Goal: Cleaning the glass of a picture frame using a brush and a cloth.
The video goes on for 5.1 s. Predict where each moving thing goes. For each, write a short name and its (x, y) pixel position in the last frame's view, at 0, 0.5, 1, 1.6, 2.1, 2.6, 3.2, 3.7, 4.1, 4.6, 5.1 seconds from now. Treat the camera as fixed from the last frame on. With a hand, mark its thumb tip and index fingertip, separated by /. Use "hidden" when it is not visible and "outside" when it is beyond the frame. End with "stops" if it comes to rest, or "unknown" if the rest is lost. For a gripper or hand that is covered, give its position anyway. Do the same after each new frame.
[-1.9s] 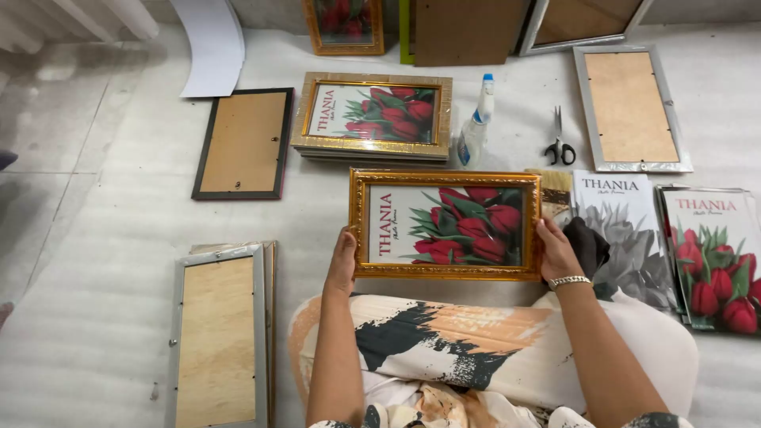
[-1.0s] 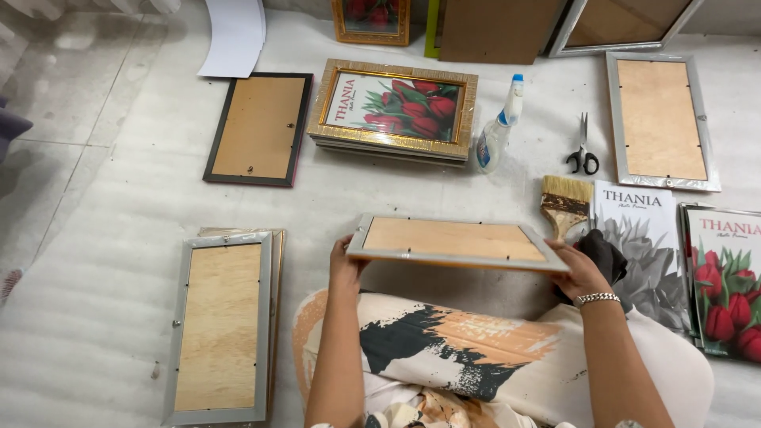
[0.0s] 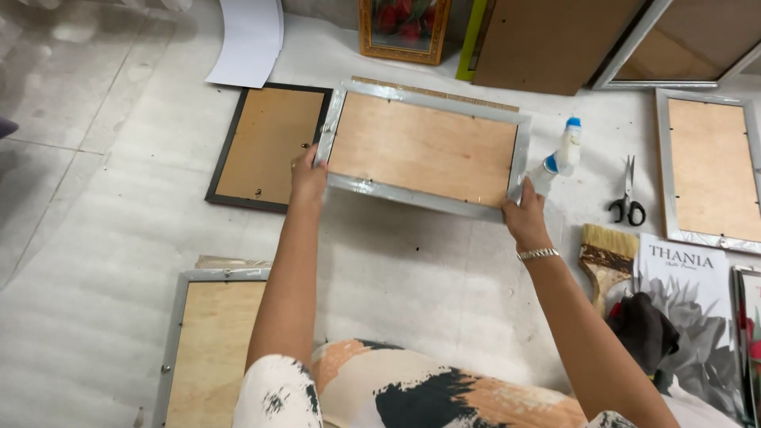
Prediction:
gold picture frame with red tulip print: (421, 150) (410, 141) (508, 137) stops
gold picture frame with gray tulip print: (214, 363) (214, 363) (214, 363) (214, 363) (253, 318) (344, 286) (558, 298) (566, 306) (564, 311) (556, 300) (555, 296)
wide wooden paintbrush: (606, 265) (606, 265) (606, 265) (606, 265) (606, 265) (606, 265) (606, 265) (606, 265) (661, 288) (681, 300) (665, 350)
left hand: (325, 161)/(318, 146) (319, 152)/(315, 140) (332, 282)/(311, 264) (283, 374)/(255, 369) (266, 393)/(250, 406) (291, 330)/(263, 330) (458, 255)/(439, 247) (466, 274)/(442, 251) (470, 285)/(443, 258) (446, 261)/(413, 250) (450, 261)/(410, 249)
right hand: (501, 202)/(523, 179) (484, 192)/(500, 170) (445, 304)/(450, 283) (366, 253)/(361, 248) (324, 246)/(318, 226) (437, 247)/(445, 232) (609, 326)/(616, 328) (618, 340)/(625, 343) (638, 328)/(667, 312) (680, 310)/(695, 295) (661, 330)/(668, 349)

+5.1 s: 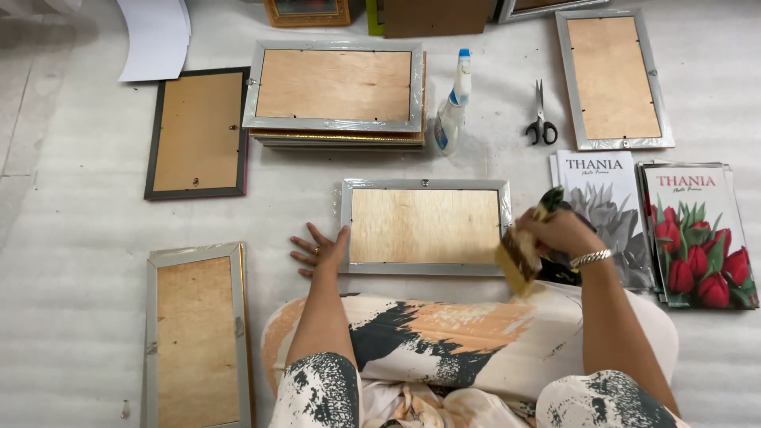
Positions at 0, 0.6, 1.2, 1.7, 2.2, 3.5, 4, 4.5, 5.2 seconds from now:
wide wooden paintbrush: (527, 243) (522, 233) (541, 156) (534, 162) (534, 174) (534, 174) (534, 174) (534, 174) (540, 174)
left hand: (344, 225)/(306, 225) (347, 223)/(307, 224) (345, 220)/(307, 222) (346, 221)/(308, 223) (341, 231)/(338, 223) (336, 238)/(334, 228) (343, 239)/(324, 235) (359, 248)/(357, 234) (336, 232)/(300, 236)
right hand: (519, 227)/(533, 241) (512, 222)/(533, 231) (524, 167)/(532, 156) (542, 192)/(531, 183) (497, 213)/(506, 208) (528, 234)/(527, 222) (513, 238)/(513, 227) (534, 228)/(529, 224) (545, 216)/(552, 201)

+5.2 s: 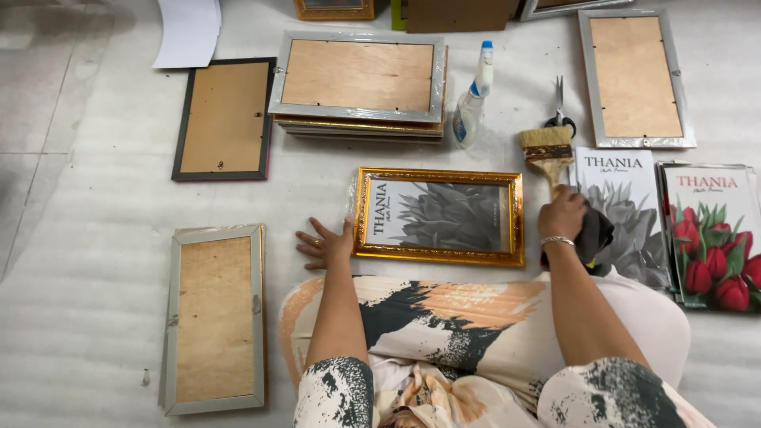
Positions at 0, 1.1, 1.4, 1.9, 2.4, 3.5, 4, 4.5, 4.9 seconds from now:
wide wooden paintbrush: (551, 163) (546, 174) (526, 220) (395, 176) (496, 176) (394, 228) (509, 204) (394, 142) (425, 167)
right hand: (554, 207)/(562, 192) (534, 176)/(549, 182) (522, 224)/(541, 223) (389, 190)/(385, 170) (502, 189)/(498, 177) (398, 238)/(392, 225) (521, 226)/(538, 221) (394, 156)/(392, 136) (423, 177)/(424, 168)

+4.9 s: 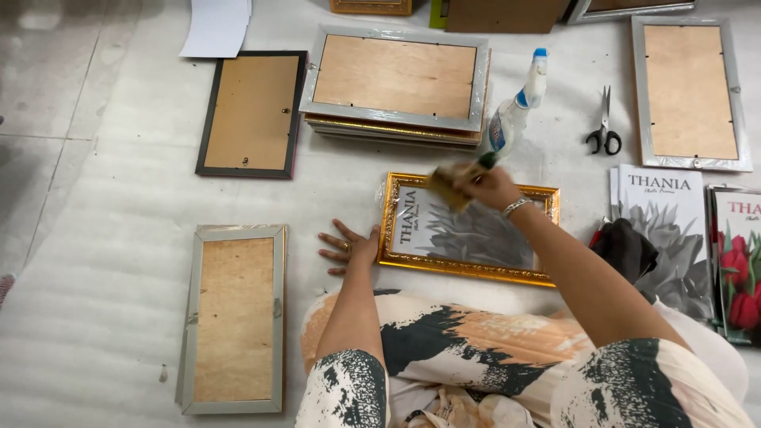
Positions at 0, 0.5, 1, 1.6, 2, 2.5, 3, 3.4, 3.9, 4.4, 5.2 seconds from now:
wide wooden paintbrush: (461, 181) (522, 165) (573, 163) (561, 208) (578, 168) (512, 158) (457, 158) (434, 152) (424, 149) (534, 190) (566, 230)
right hand: (456, 188)/(458, 179) (511, 175)/(514, 167) (558, 174)/(563, 158) (564, 222)/(567, 210) (567, 177)/(568, 171) (497, 171)/(509, 158) (446, 171)/(462, 170) (419, 161)/(446, 163) (413, 158)/(426, 165) (526, 194)/(537, 181) (547, 227)/(565, 218)

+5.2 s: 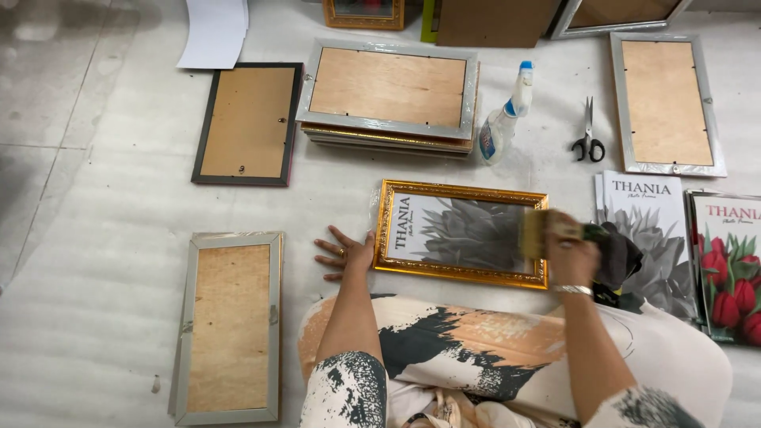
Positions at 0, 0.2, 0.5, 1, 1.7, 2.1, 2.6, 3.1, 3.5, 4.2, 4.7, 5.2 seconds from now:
wide wooden paintbrush: (554, 233) (533, 229) (421, 249) (539, 273) (549, 202) (541, 167) (476, 174) (410, 211) (395, 193) (509, 194) (484, 210) (434, 220)
right hand: (536, 230)/(553, 222) (527, 234)/(543, 227) (412, 256)/(426, 242) (537, 277)/(546, 270) (541, 216)/(551, 216) (527, 175)/(533, 173) (469, 191)/(473, 180) (408, 214)/(416, 216) (399, 198)/(408, 196) (499, 196)/(509, 207) (479, 222)/(485, 192) (431, 229)/(432, 211)

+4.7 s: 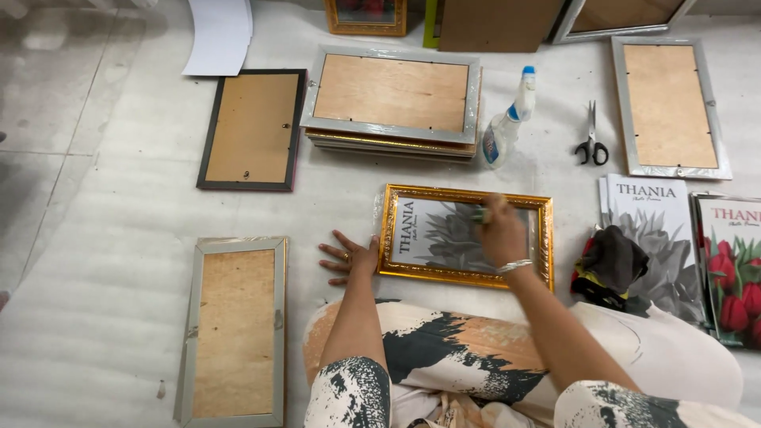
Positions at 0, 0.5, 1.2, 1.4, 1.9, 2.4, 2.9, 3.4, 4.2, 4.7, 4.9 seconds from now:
wide wooden paintbrush: (487, 214) (437, 224) (421, 263) (418, 258) (571, 237) (590, 151) (586, 143) stops
clear spray bottle with blue nozzle: (507, 124) (507, 124) (507, 124) (507, 124) (507, 124) (507, 124) (507, 124) (555, 142) (530, 255) (540, 170) (533, 118)
right hand: (482, 226)/(488, 196) (435, 233)/(436, 215) (413, 265)/(410, 241) (407, 263)/(405, 234) (545, 242)/(550, 228) (579, 181)/(557, 171) (542, 146)/(540, 125) (562, 115)/(574, 99) (495, 252)/(508, 242) (524, 136)/(545, 128) (532, 100)/(557, 87)

